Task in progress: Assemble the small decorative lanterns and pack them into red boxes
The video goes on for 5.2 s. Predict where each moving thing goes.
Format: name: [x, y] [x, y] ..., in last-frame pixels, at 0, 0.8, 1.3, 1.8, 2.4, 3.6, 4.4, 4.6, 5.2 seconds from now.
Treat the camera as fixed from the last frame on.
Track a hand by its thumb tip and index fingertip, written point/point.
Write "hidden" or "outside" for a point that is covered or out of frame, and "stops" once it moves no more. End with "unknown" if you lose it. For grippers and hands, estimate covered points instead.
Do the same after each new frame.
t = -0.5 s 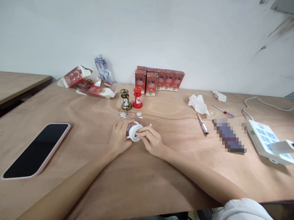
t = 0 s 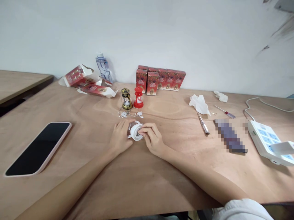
white miniature lantern: [134, 130] [134, 130] [134, 130] [136, 131] [128, 126] [133, 129] [138, 132] stops
small white battery cover: hidden hidden hidden hidden hidden [148, 127] [142, 132] [142, 132] [139, 132]
left hand: [132, 133]/[136, 122] [133, 133]/[135, 123] [133, 133]/[135, 123] [134, 132]/[136, 122] [132, 127]/[128, 116] [134, 130]/[133, 120] [133, 136]/[138, 124] [133, 136]/[138, 124] [132, 135]/[135, 124]
right hand: [143, 133]/[137, 132] [143, 133]/[139, 133] [142, 134]/[138, 134] [140, 134]/[143, 125] [143, 129]/[139, 128] [150, 124]/[151, 124] [146, 132]/[143, 134] [146, 133]/[143, 137] [144, 134]/[142, 137]

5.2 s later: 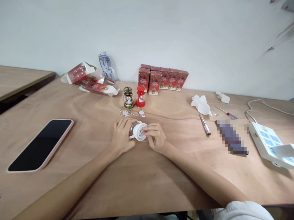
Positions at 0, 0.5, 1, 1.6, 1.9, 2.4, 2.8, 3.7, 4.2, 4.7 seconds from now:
right hand: [147, 133]/[144, 136] [147, 133]/[145, 136] [148, 133]/[146, 139] [147, 134]/[145, 140] [147, 134]/[145, 140] [147, 134]/[146, 142] [148, 134]/[147, 140] [143, 134]/[145, 134] [141, 136]/[141, 132] [141, 136]/[140, 131]

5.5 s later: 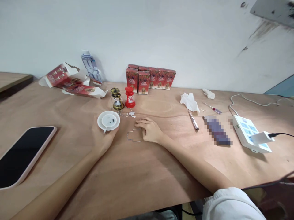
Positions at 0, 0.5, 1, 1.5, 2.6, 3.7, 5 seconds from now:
white miniature lantern: [109, 121] [114, 125] [119, 127] [124, 127] [125, 129] hidden [109, 116]
small white battery cover: [108, 120] [115, 124] [121, 127] [128, 128] [130, 130] hidden hidden
thin wire lantern handle: [133, 136] [133, 136] [133, 136] [133, 136] [133, 136] [133, 136] [124, 133]
left hand: [118, 123]/[110, 115] [118, 125]/[114, 117] [121, 127]/[119, 119] [121, 131]/[122, 119] [127, 128]/[124, 120] unknown
right hand: [144, 131]/[134, 127] [143, 122]/[140, 122] [142, 123]/[140, 122] [134, 134]/[128, 133] [133, 136]/[132, 138] [127, 140]/[128, 133] [131, 137]/[128, 137]

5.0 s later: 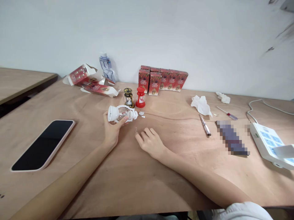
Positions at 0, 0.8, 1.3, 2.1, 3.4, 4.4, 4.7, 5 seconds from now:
white miniature lantern: [122, 114] [121, 114] [121, 113] [124, 116] [130, 118] stops
thin wire lantern handle: [137, 131] [127, 181] [133, 154] [146, 123] stops
left hand: [128, 117]/[115, 111] [127, 116]/[115, 112] [127, 116]/[115, 112] [129, 115]/[123, 112] [131, 118]/[131, 115] stops
right hand: [140, 136]/[137, 136] [125, 173]/[121, 174] [137, 142]/[133, 142] [151, 121]/[149, 124] [145, 125]/[148, 120] [147, 122]/[150, 122] stops

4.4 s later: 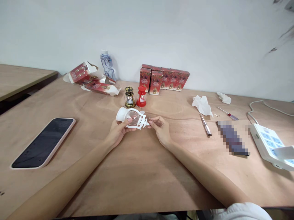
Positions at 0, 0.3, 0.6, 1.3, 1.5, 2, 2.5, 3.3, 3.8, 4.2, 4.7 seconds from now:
left hand: [133, 118]/[133, 114] [135, 120]/[133, 114] [133, 119]/[132, 113] [134, 121]/[133, 114] [135, 124]/[136, 117] [136, 122]/[136, 117] [134, 118]/[133, 115] [137, 120]/[136, 117] stops
right hand: [149, 121]/[151, 122] [148, 122]/[151, 122] [149, 122]/[151, 122] [148, 123]/[150, 123] [149, 127]/[149, 124] [154, 126]/[150, 120] [153, 119]/[150, 120] stops

